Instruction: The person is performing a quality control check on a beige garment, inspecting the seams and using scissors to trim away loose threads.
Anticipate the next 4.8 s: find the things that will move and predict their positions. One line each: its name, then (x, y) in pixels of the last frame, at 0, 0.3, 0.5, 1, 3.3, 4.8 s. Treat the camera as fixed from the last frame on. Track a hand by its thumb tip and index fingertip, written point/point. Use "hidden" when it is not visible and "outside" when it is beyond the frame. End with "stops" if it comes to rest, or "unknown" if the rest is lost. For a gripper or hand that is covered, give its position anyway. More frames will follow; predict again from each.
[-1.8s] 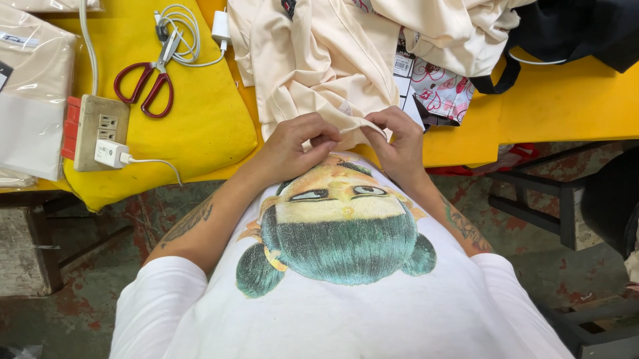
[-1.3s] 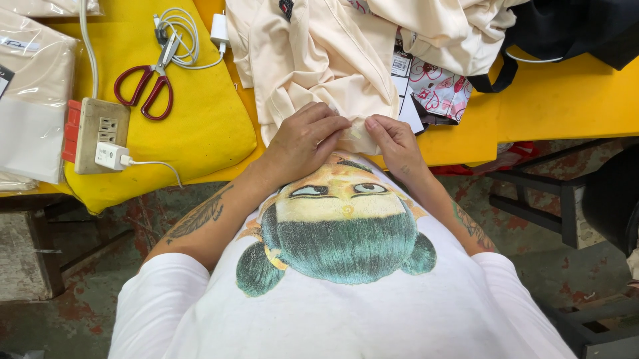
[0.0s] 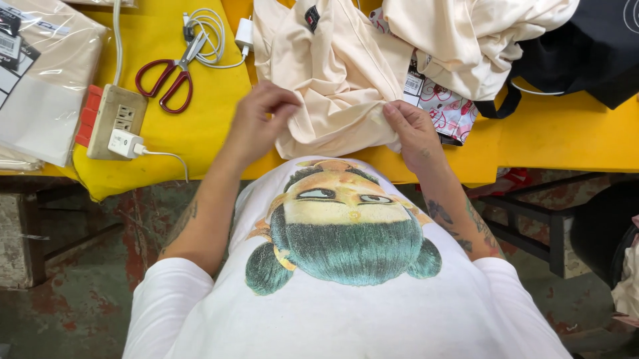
beige garment with a dark label: (329, 80) (337, 76) (337, 77) (398, 97) (349, 78) (335, 82)
left hand: (294, 107)/(299, 101) (352, 125)/(355, 122) (360, 137)/(362, 135) (378, 140)/(377, 140) unknown
right hand: (387, 106)/(380, 113) (385, 114)/(376, 121) (377, 119)/(369, 125) (394, 146)/(391, 138) (352, 103)/(349, 89) (372, 158)/(375, 163)

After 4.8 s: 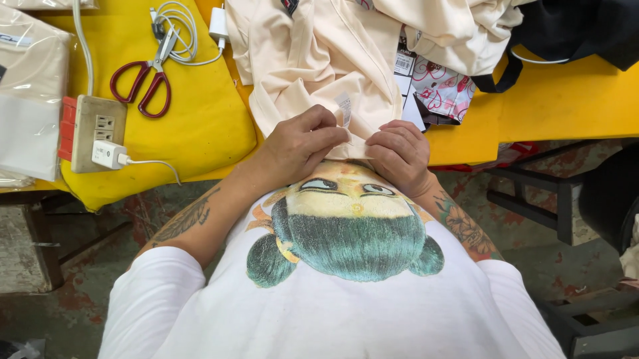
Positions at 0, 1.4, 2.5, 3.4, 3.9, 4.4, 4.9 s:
beige garment with a dark label: (315, 70) (322, 66) (324, 60) (323, 56) stops
left hand: (338, 138)/(349, 138) (352, 148)/(358, 143) (352, 145)/(355, 134) (345, 110)/(350, 109) (344, 108)/(346, 105) (337, 105)/(346, 102) (333, 118)/(340, 110)
right hand: (360, 149)/(365, 153) (364, 147)/(358, 149) (356, 140)/(353, 140) (356, 112)/(347, 111) (347, 117)/(345, 111) (350, 115)/(347, 106) (357, 111)/(353, 104)

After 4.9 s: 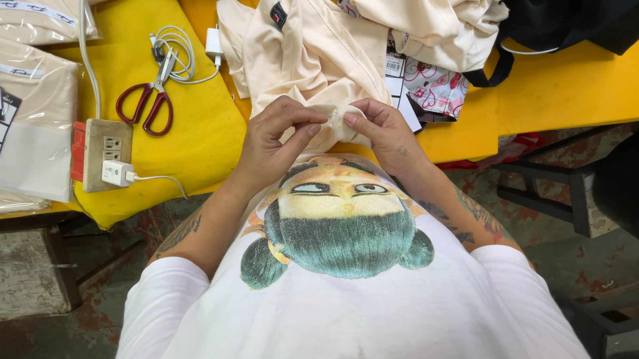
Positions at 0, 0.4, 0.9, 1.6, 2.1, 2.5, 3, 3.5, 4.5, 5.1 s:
beige garment with a dark label: (308, 65) (309, 65) (304, 66) (298, 74) (299, 72) (300, 71) (300, 73) (303, 73) (350, 63) (369, 76)
left hand: (318, 124)/(324, 116) (324, 125)/(331, 122) (313, 123)/(315, 119) (332, 155)/(331, 154) (335, 156)/(338, 154) (335, 149)/(339, 147) (318, 129)/(323, 124) (317, 121)/(330, 117) (318, 108)/(319, 108) (322, 121)/(322, 116)
right hand: (346, 117)/(343, 110) (344, 120)/(335, 117) (345, 130)/(348, 135) (360, 132)/(366, 144) (357, 132)/(370, 143) (356, 130)/(363, 136) (356, 131)/(361, 136) (361, 126)/(370, 129) (341, 115)/(346, 109) (339, 132)/(344, 120)

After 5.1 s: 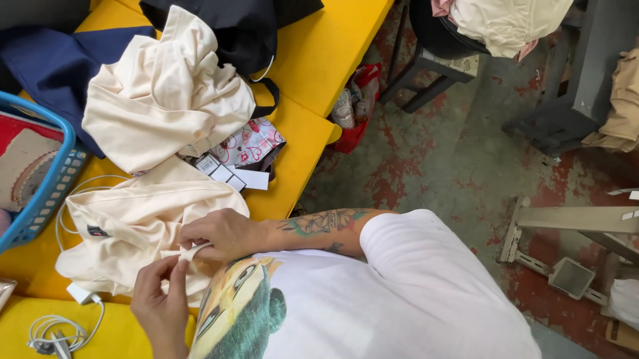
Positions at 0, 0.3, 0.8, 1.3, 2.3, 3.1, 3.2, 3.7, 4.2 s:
left hand: (178, 263)/(175, 260) (161, 267)/(163, 267) (50, 346)/(48, 337) outside (158, 348)/(153, 351) outside outside outside outside
right hand: (201, 252)/(191, 245) (203, 243)/(196, 240) (180, 212)/(173, 204) (112, 189)/(102, 194) outside/(160, 358) outside outside outside outside

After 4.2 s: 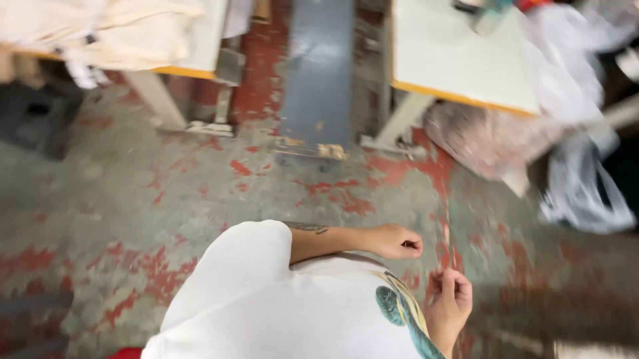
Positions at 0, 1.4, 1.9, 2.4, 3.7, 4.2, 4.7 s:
left hand: (416, 255)/(417, 256) (368, 215)/(364, 217) (365, 227)/(365, 224) (385, 209)/(376, 210) outside outside outside
right hand: (451, 272)/(450, 273) (415, 250)/(414, 257) unknown

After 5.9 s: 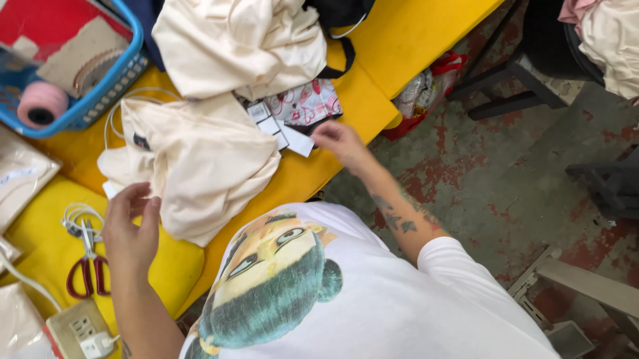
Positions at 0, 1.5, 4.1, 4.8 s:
beige garment with a dark label: (195, 160) (182, 162) hidden (187, 124)
left hand: (157, 200)/(144, 186) (197, 209)/(200, 205) (135, 233)/(129, 224) (135, 250)/(131, 243)
right hand: (311, 138)/(312, 135) (187, 215)/(188, 209) unknown

